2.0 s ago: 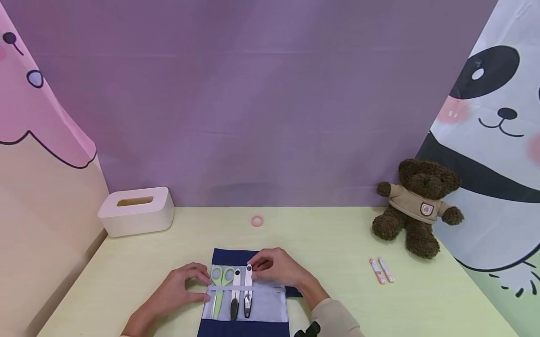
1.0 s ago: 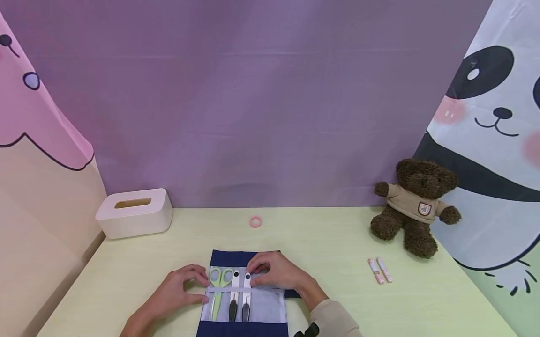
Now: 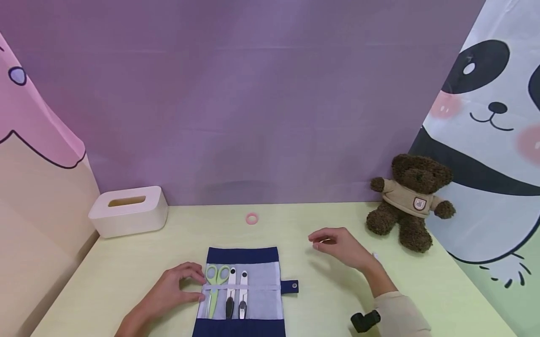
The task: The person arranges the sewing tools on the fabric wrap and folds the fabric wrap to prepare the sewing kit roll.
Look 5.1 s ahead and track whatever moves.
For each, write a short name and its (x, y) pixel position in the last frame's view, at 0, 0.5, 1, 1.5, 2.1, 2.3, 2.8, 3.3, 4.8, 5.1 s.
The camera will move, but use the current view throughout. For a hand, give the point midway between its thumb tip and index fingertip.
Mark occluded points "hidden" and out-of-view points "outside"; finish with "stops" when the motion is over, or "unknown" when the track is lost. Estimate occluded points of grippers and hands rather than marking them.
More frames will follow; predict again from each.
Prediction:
small pink and white clip: (380, 265) (380, 265) (380, 265) (380, 265) (383, 254) (376, 244) (317, 233) (267, 256) (256, 271) (256, 271)
left hand: (220, 286) (219, 286) (219, 286) (219, 286) (220, 286) (220, 285) (220, 286) (220, 287) (233, 270) (255, 274)
right hand: (320, 239) (375, 240) (381, 250) (380, 253) (387, 242) (381, 234) (326, 224) (277, 244) (266, 261) (266, 259)

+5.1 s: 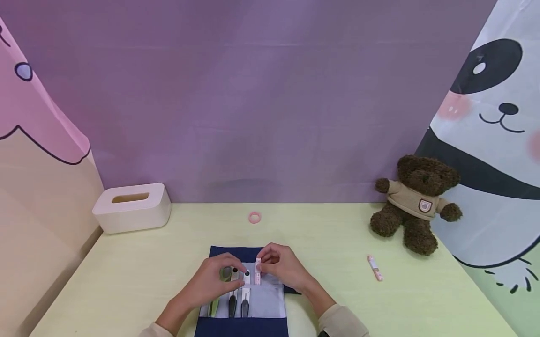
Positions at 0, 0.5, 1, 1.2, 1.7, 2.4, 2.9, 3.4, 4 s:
left hand: (257, 273) (265, 282) stops

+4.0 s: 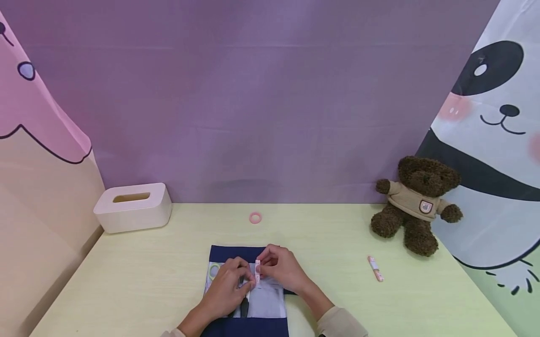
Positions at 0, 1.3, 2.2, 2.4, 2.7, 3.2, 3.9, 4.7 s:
small pink and white clip: (257, 272) (258, 280) (258, 288) stops
right hand: (268, 262) (267, 265) (266, 273) (266, 272) (271, 264) (336, 243) (376, 251) (375, 254)

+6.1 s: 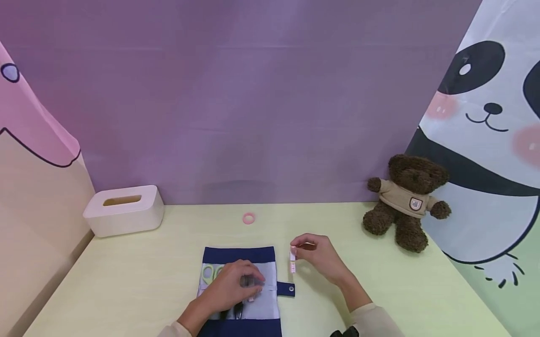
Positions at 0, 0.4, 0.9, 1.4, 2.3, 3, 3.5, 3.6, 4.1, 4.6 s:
small pink and white clip: (293, 259) (273, 270) (271, 271) (272, 272) (270, 272) (269, 277) (270, 281) (270, 281) stops
right hand: (301, 246) (283, 255) (280, 258) (280, 256) (279, 257) (277, 261) (277, 265) (277, 266) (277, 267) (276, 270)

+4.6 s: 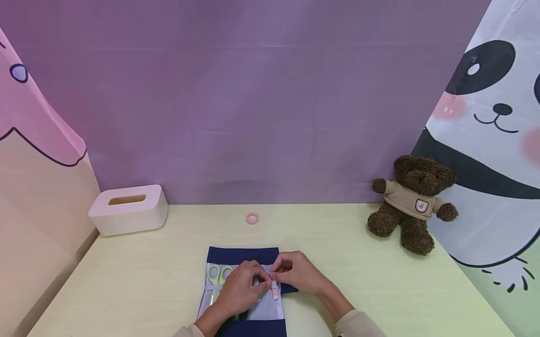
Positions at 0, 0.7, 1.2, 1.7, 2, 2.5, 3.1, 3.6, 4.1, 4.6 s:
navy fabric tool wrap: (242, 292) (242, 292) (242, 292) (242, 292) (242, 292) (242, 291) (243, 290) (249, 287) (253, 284) (253, 284)
white and black thread snips: hidden hidden hidden (245, 296) (245, 296) (245, 296) (246, 294) (251, 287) (259, 281) (260, 280)
small pink and white clip: hidden hidden hidden (256, 289) (256, 289) (256, 289) (256, 286) (258, 277) (261, 270) (261, 268)
small pink and white clip: (274, 286) (275, 288) (275, 289) (275, 289) (275, 289) (275, 289) (275, 285) (274, 270) (272, 258) (271, 256)
left hand: (281, 280) (281, 282) (281, 282) (265, 262) (236, 247) (222, 248) (224, 249) (216, 258) (213, 274) (219, 273)
right hand: (281, 271) (281, 271) (281, 273) (282, 269) (288, 274) (290, 322) (290, 325) (300, 302) (306, 277) (310, 275)

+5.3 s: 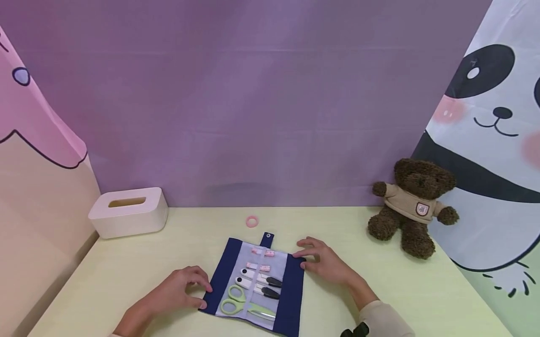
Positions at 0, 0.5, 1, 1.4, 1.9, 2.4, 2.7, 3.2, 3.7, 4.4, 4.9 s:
navy fabric tool wrap: (256, 284) (256, 282) (255, 281) (264, 279) (264, 279) (265, 279) (264, 278) (264, 276) (261, 272) (257, 271) (256, 271)
small pink and white clip: (263, 252) (261, 250) (260, 250) (261, 247) (261, 247) (261, 247) (261, 247) (261, 247) (257, 250) (254, 251) (252, 250)
left hand: (223, 294) (225, 296) (226, 296) (235, 303) (251, 300) (262, 309) (260, 307) (261, 304) (259, 288) (251, 271) (251, 266)
right hand: (307, 257) (306, 254) (304, 251) (305, 244) (304, 256) (293, 301) (292, 301) (293, 294) (293, 287) (288, 268) (288, 262)

